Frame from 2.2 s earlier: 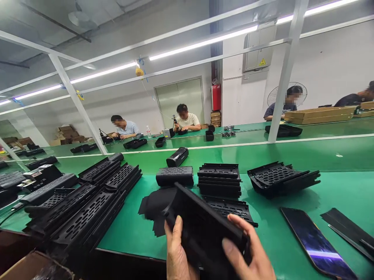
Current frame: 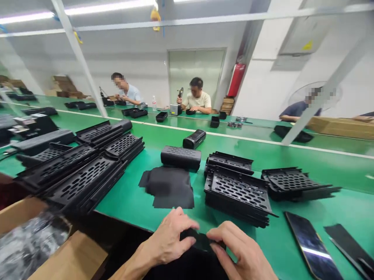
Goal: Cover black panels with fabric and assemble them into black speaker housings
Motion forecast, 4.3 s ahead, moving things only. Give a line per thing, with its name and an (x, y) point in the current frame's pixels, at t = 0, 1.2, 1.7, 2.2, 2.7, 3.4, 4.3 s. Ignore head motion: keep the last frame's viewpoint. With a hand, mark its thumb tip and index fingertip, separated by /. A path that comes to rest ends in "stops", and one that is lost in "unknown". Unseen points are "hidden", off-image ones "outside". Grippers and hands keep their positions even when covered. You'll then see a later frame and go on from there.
black perforated panel: (240, 189) (238, 191) (227, 270) outside (235, 274) (234, 275) (229, 267)
black fabric sheet: (198, 243) (260, 186) (238, 270) outside (239, 263) (239, 263) (238, 255)
left hand: (190, 240)/(197, 228) (221, 173)/(211, 178) (194, 244)/(189, 242) (190, 259)/(189, 260) (202, 243)/(203, 238) (200, 254)/(203, 238) (199, 248)/(200, 236)
right hand: (218, 243)/(210, 243) (268, 187)/(271, 189) unknown

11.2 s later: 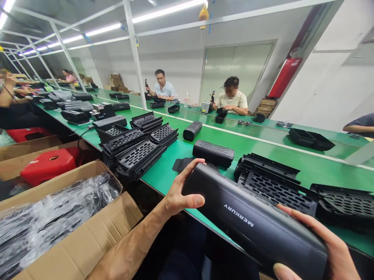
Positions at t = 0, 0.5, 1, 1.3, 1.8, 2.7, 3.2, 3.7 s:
black speaker housing: (251, 222) (243, 223) (230, 226) (244, 238) (251, 247) outside outside outside
left hand: (204, 201)/(204, 161) (184, 200)/(192, 179) (171, 216)/(188, 178) (210, 237)/(204, 186) (211, 234)/(207, 193) outside/(199, 270) (201, 268)/(201, 263) (203, 276)/(203, 264)

